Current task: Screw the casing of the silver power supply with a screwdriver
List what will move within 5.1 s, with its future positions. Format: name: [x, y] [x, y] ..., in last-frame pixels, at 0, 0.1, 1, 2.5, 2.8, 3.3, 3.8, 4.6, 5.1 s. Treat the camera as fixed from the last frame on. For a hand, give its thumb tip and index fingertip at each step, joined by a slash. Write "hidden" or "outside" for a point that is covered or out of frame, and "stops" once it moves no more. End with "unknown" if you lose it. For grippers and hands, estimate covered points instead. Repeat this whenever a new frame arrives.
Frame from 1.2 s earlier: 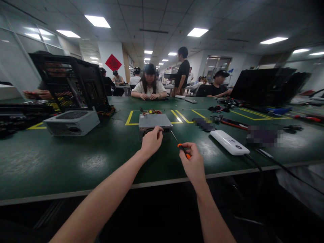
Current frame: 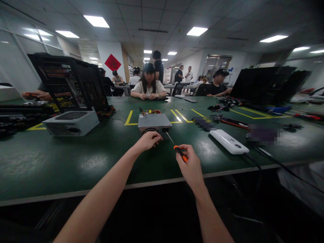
orange and black screwdriver: [176, 148] [176, 148] [168, 142] [178, 133] [180, 140] [173, 150] [175, 152] [175, 153] [173, 153]
left hand: [159, 138]/[162, 141] [159, 140]/[161, 142] [164, 147]/[165, 147] [161, 137]/[163, 136] [159, 134]/[160, 132] [159, 133]/[159, 132] [161, 136]/[162, 132] [162, 136]/[165, 133] [161, 137]/[165, 135]
right hand: [179, 153]/[179, 148] [179, 153]/[178, 148] [171, 146]/[169, 141] [179, 135]/[178, 133] [181, 144]/[180, 139] [176, 155]/[174, 148] [178, 156]/[176, 150] [179, 158]/[175, 152] [176, 157]/[173, 153]

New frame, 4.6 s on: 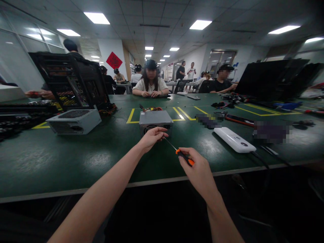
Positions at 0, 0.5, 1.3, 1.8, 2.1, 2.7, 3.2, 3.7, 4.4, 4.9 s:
orange and black screwdriver: [178, 152] [176, 152] [181, 142] [180, 141] [180, 141] [178, 133] [175, 135] [176, 133] [174, 136] [173, 139]
left hand: [164, 134]/[167, 131] [164, 135]/[167, 133] [163, 133]/[165, 131] [161, 130]/[165, 128] [157, 125]/[160, 119] [152, 125]/[153, 122] [151, 125]/[152, 121] [151, 125]/[153, 121] [153, 129]/[157, 121] [153, 129]/[157, 122]
right hand: [182, 157]/[178, 150] [179, 155]/[176, 151] [183, 146]/[182, 142] [182, 145]/[182, 141] [183, 146]/[184, 140] [180, 137]/[180, 134] [175, 142]/[174, 138] [176, 141]/[177, 134] [173, 143]/[175, 139] [171, 146]/[173, 143]

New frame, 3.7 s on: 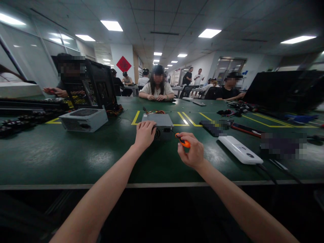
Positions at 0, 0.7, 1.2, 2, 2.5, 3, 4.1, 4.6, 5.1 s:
orange and black screwdriver: [180, 138] [178, 141] [177, 144] [178, 144] [179, 144] [180, 142] [180, 137] [177, 140] [174, 140]
right hand: [179, 146]/[180, 139] [176, 148]/[179, 144] [174, 150]/[176, 148] [175, 150]/[177, 149] [176, 149]/[178, 148] [178, 147]/[181, 144] [183, 142]/[184, 139] [176, 149]/[173, 145] [176, 153]/[172, 147]

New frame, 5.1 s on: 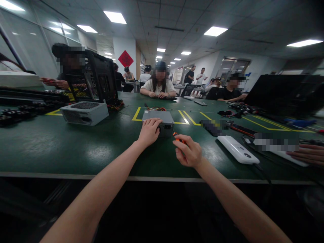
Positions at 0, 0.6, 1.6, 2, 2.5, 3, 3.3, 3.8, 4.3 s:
right hand: [176, 149]/[173, 143] [176, 148]/[172, 142] [176, 146]/[174, 140] [176, 145]/[173, 138] [179, 142]/[178, 136] [181, 140]/[181, 136] [182, 141]/[180, 136] [178, 144]/[178, 135] [179, 142]/[179, 134]

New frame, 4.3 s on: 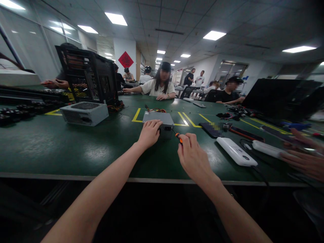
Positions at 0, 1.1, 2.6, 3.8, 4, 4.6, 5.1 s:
left hand: [158, 130]/[163, 123] [161, 133]/[168, 127] [165, 138]/[172, 130] stops
right hand: [180, 144]/[180, 136] [184, 138]/[184, 135] [182, 141]/[185, 138] [179, 139]/[181, 135] [179, 139]/[179, 135] [181, 140]/[178, 134] [184, 137]/[185, 135]

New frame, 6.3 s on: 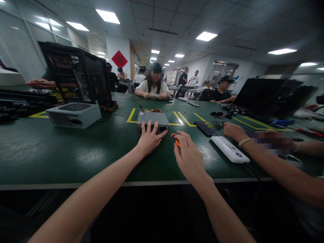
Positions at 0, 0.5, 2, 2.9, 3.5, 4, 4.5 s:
orange and black screwdriver: [174, 137] [177, 138] [174, 140] [189, 146] [186, 148] [185, 149] [171, 149]
left hand: [161, 139]/[168, 130] [161, 139]/[167, 130] [161, 139]/[167, 131] [158, 133]/[165, 127] [162, 143]/[160, 143] [159, 134]/[159, 133] [156, 130]/[156, 129]
right hand: [175, 144]/[175, 138] [177, 142]/[180, 139] [176, 147]/[175, 140] [197, 150]/[196, 151] [195, 151]/[194, 152] [192, 153]/[191, 152] [179, 154]/[174, 151]

